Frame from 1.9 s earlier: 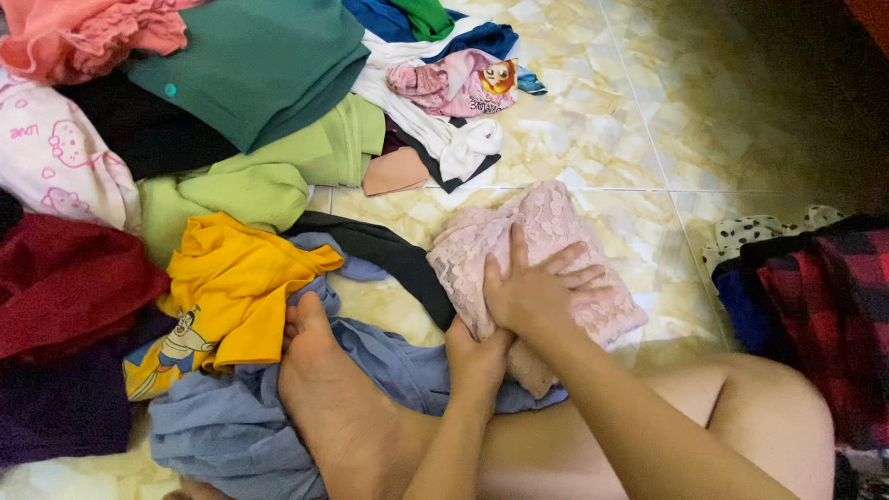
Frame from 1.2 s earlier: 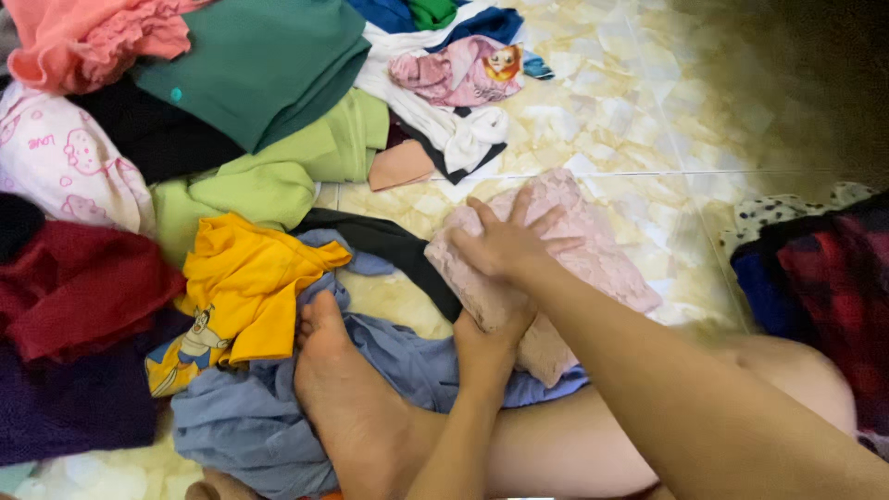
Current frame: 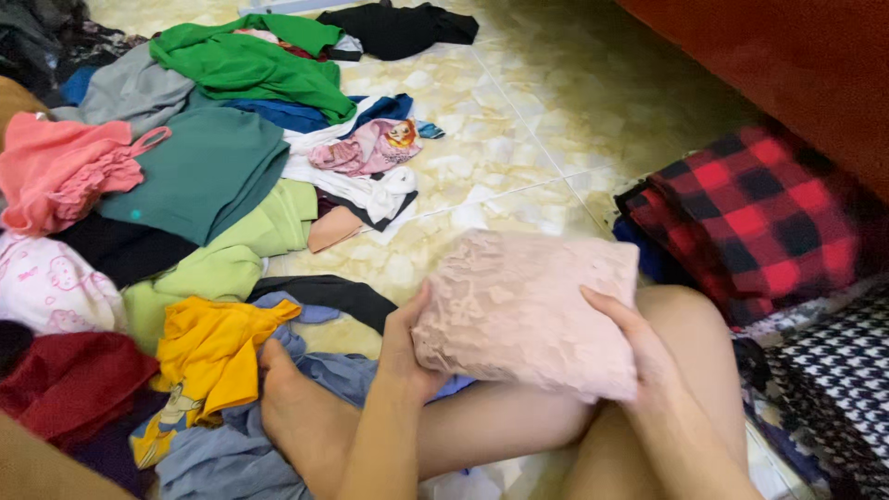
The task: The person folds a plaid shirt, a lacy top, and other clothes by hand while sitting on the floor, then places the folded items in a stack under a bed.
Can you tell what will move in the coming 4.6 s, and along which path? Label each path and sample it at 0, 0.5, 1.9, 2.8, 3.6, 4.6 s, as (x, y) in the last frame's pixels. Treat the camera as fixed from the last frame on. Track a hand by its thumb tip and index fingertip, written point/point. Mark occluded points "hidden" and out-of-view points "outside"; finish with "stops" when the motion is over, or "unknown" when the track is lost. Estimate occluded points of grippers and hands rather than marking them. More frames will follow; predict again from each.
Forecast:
pale pink lace top: (528, 312) (559, 354) (560, 358) outside outside outside
left hand: (438, 277)/(461, 286) (520, 334)/(490, 325) (443, 303)/(507, 296) outside outside/(867, 338) outside
right hand: (566, 292)/(577, 287) (609, 346)/(591, 324) (625, 330)/(592, 321) outside outside (874, 425)/outside

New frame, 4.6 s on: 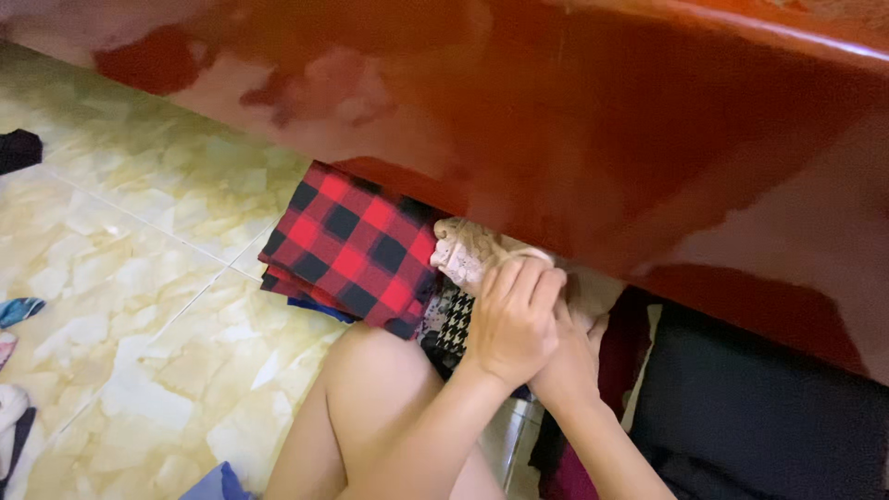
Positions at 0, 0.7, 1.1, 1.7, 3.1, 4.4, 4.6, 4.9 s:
pale pink lace top: (511, 271) (524, 278) (520, 292) (519, 287) (524, 289) (493, 276) stops
left hand: (551, 304)/(563, 284) (535, 265)/(527, 248) (522, 278)/(511, 280) (521, 278)/(512, 271) (530, 260)/(516, 242) (169, 497)/(172, 477) outside outside
right hand: (525, 335)/(532, 301) (555, 307)/(549, 260) (533, 295)/(538, 267) (534, 295)/(541, 262) (514, 314)/(528, 263) (165, 486)/(148, 487) outside outside

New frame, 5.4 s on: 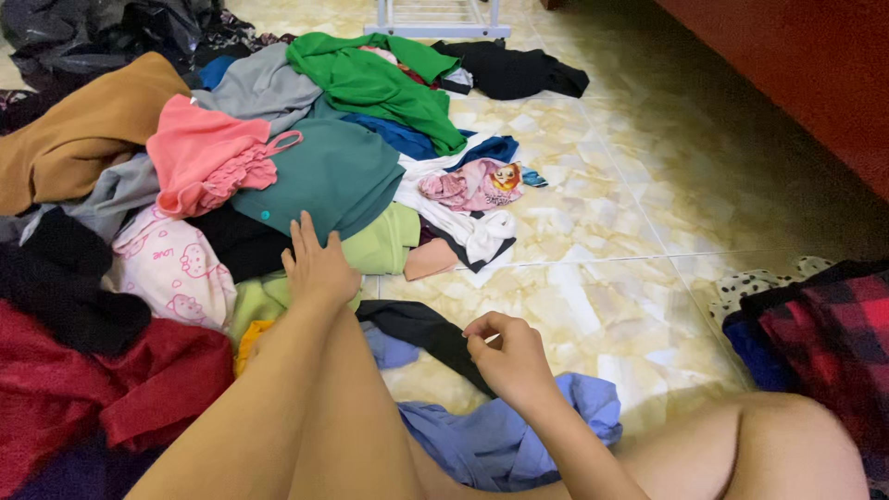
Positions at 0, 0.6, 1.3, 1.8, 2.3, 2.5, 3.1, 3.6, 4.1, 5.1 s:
teal long-sleeved top: (326, 174) (326, 168) (558, 311) (553, 314) (545, 331) (562, 335) (560, 335) (577, 334) (586, 353) (613, 177)
left hand: (349, 275)/(333, 241) (285, 215)/(281, 210) (605, 384)/(589, 382) (461, 333)/(445, 303) (473, 370)/(457, 369) (512, 374)/(505, 353) (495, 352)/(495, 342) (544, 322)/(496, 310) (539, 343)/(538, 365) (457, 74)/(457, 85)
right hand: (475, 349)/(465, 345) (495, 348)/(482, 346) (754, 376)/(725, 364) (614, 380)/(618, 356) (553, 432)/(542, 416) (563, 400)/(553, 405) (595, 381)/(611, 393) (611, 372)/(630, 382) (614, 389)/(627, 380) (829, 165)/(775, 159)

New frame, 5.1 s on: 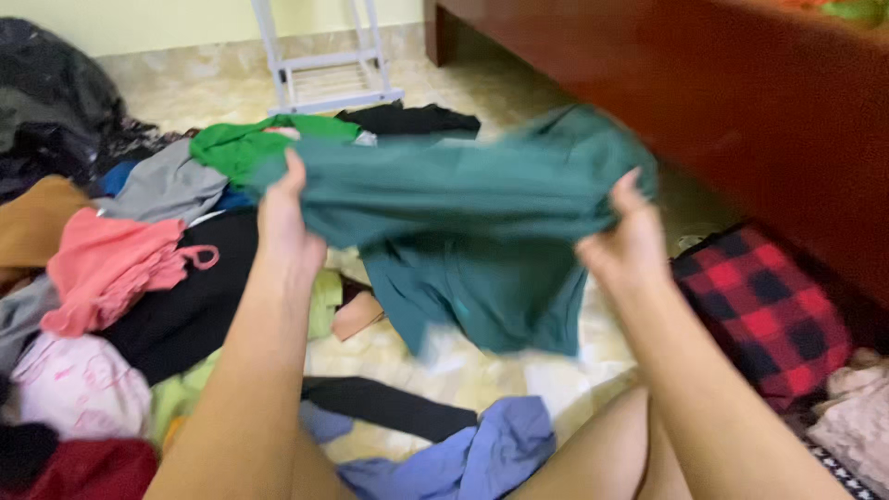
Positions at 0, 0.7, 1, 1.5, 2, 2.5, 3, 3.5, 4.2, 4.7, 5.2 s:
teal long-sleeved top: (465, 215) (426, 296) (420, 288) (434, 308) (433, 300) (441, 303) (435, 296) (435, 300) (438, 304) (439, 304) (431, 301)
left hand: (309, 157)/(321, 163) (341, 349)/(319, 368) (293, 306)/(278, 318) (374, 384)/(357, 399) (386, 373)/(351, 389) (384, 368)/(326, 364) (328, 322)/(325, 320) (345, 368)/(332, 374) (381, 407)/(364, 405) (390, 396)/(366, 390) (377, 409)/(374, 379)
right hand: (618, 176)/(590, 176) (553, 366)/(573, 387) (599, 330)/(608, 336) (551, 357)/(563, 369) (566, 351)/(567, 365) (576, 344)/(569, 358) (575, 327)/(572, 361) (551, 357)/(555, 365) (547, 369)/(553, 375) (544, 373)/(552, 381) (523, 403)/(536, 367)

